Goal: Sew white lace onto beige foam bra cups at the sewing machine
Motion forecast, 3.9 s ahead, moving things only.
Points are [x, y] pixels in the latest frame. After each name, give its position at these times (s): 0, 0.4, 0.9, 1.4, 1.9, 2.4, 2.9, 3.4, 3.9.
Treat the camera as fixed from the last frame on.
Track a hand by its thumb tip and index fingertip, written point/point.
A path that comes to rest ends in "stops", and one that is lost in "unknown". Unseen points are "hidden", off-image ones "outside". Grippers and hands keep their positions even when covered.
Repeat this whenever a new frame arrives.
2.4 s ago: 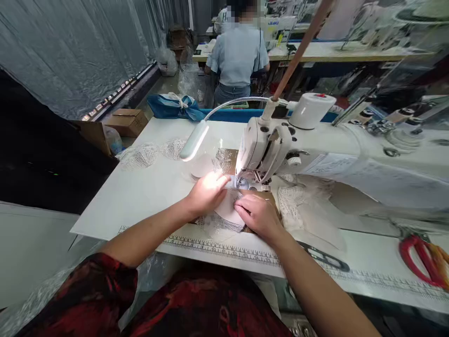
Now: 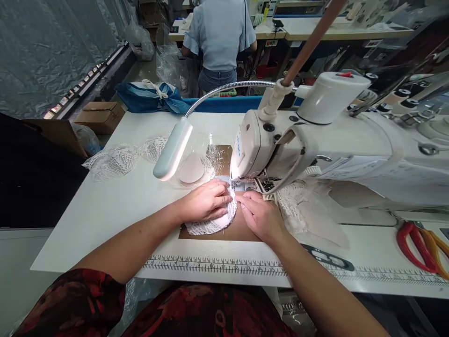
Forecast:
beige foam bra cup with white lace: [212, 215] [211, 214] [212, 209] [213, 206] [215, 200] [216, 195] [214, 187] stops
left hand: [228, 211]/[234, 200] [228, 209]/[233, 199] [226, 204]/[233, 198] [226, 208]/[236, 198] [226, 201]/[236, 195] [225, 197]/[234, 192] [226, 199]/[230, 185] [224, 199]/[219, 201] [224, 198]/[222, 200]

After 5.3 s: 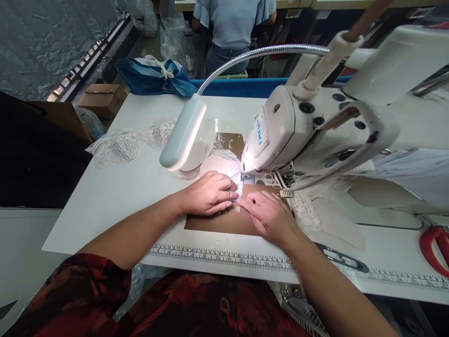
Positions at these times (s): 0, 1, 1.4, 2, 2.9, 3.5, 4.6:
beige foam bra cup with white lace: [220, 172] [221, 172] [220, 171] [222, 168] [218, 163] [221, 188] [222, 184]
left hand: [231, 205]/[238, 199] [233, 205]/[238, 200] [233, 203]/[239, 197] [234, 194]/[243, 185] [235, 188]/[238, 175] [232, 203]/[227, 207] [235, 198]/[241, 188]
right hand: [250, 208]/[237, 202] [252, 206]/[239, 201] [250, 208]/[239, 202] [253, 203]/[241, 198] [254, 196]/[240, 186] [254, 198]/[242, 188] [246, 205]/[242, 204]

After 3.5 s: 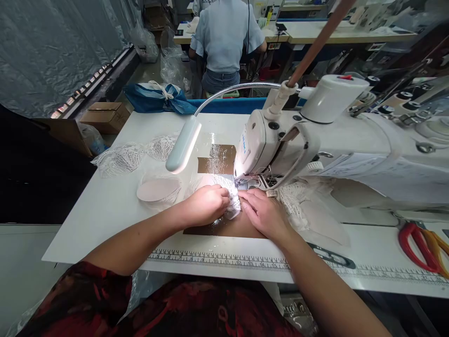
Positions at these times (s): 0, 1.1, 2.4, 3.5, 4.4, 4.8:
beige foam bra cup with white lace: [217, 194] [218, 190] [214, 174] [216, 216] [214, 241] [214, 243]
black thread snips: [331, 256] [331, 256] [331, 256] [322, 258] [232, 213] [231, 212]
left hand: [228, 207]/[224, 211] [230, 202]/[235, 194] [226, 187]/[225, 177] [216, 204]/[216, 178] [224, 220]/[221, 223] [228, 223]/[226, 224]
right hand: [247, 202]/[237, 194] [241, 209]/[238, 208] [240, 207]/[234, 194] [317, 264]/[309, 255] [229, 217]/[225, 209] [228, 213]/[226, 210]

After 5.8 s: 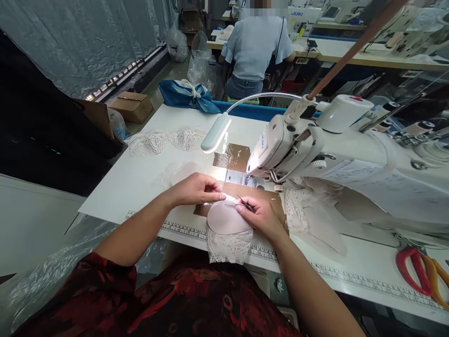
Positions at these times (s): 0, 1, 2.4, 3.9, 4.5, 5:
beige foam bra cup with white lace: [229, 227] [227, 233] [258, 239] stops
beige foam bra cup with white lace: [185, 175] [185, 175] [214, 209] [210, 210] [215, 211] [214, 207]
black thread snips: [247, 205] [241, 204] [237, 190] [242, 188] [241, 192] [234, 191]
left hand: [223, 199]/[220, 197] [237, 209]/[236, 211] [233, 201]/[231, 194] [213, 193]/[216, 191] [229, 201]/[224, 201] [230, 196]/[227, 197]
right hand: [237, 205]/[235, 209] [239, 204]/[236, 205] [231, 194]/[230, 199] [237, 192]/[234, 199] [232, 195]/[230, 195] [235, 196]/[231, 193]

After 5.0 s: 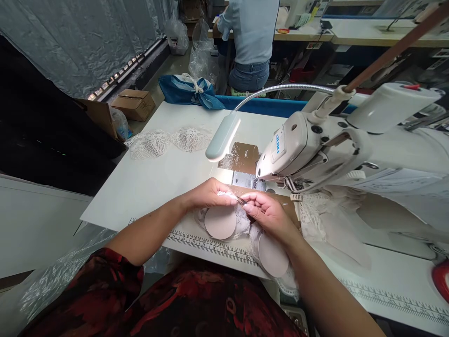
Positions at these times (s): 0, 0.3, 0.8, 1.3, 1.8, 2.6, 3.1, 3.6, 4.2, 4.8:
beige foam bra cup with white lace: [272, 255] [272, 255] [272, 255] [272, 255] [263, 245] [192, 133] stops
beige foam bra cup with white lace: [221, 220] [222, 223] [221, 227] [219, 226] [215, 236] [151, 146] stops
black thread snips: [243, 200] [240, 203] [238, 203] [278, 213] [284, 224] [231, 199] [368, 257] [366, 263] [376, 277] [376, 277]
white lace piece with foam cup: [323, 224] [323, 224] [323, 224] [323, 224] [323, 224] [323, 224] [323, 224] [262, 218] [225, 217] [211, 220]
left hand: [238, 204]/[235, 205] [240, 209]/[222, 208] [241, 213]/[223, 211] [219, 169]/[230, 190] [215, 224]/[209, 220] [166, 155]/[160, 139] [280, 249]/[297, 231] [263, 237]/[263, 230] [224, 221]/[223, 227] [188, 195]/[181, 214]
right hand: [244, 204]/[239, 199] [239, 205]/[235, 204] [238, 205]/[235, 205] [263, 220]/[266, 210] [270, 223]/[267, 221] [236, 203]/[223, 198] [364, 259]/[356, 242] [366, 264]/[365, 248] [234, 216]/[236, 193] [225, 221]/[231, 229]

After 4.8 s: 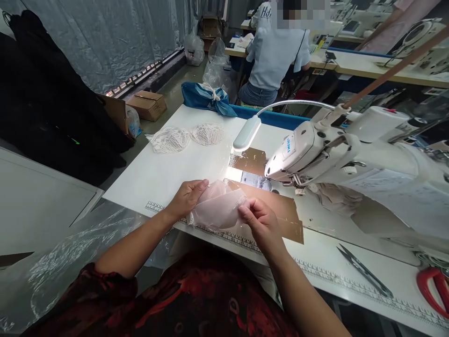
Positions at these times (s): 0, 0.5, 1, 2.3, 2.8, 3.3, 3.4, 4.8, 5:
white lace piece with foam cup: [223, 208] [254, 222] [283, 231] [246, 250] [249, 225] [248, 229] [239, 237] [250, 239] [240, 231]
beige foam cup with loose lace: [203, 211] [179, 195] [162, 181] [174, 177] stops
left hand: [209, 181]/[199, 199] [203, 202]/[198, 195] [193, 188]/[193, 178] [244, 240]/[245, 242] [242, 229]/[256, 224] [232, 253]/[233, 231] [240, 245]/[244, 213] [264, 229]/[254, 230] [253, 208]/[239, 211]
right hand: [240, 206]/[243, 215] [262, 229]/[271, 237] [240, 259]/[239, 252] [265, 238]/[259, 239] [262, 230]/[258, 234] [258, 233]/[259, 236] [246, 237]/[245, 237] [260, 224]/[260, 231] [266, 220]/[263, 222]

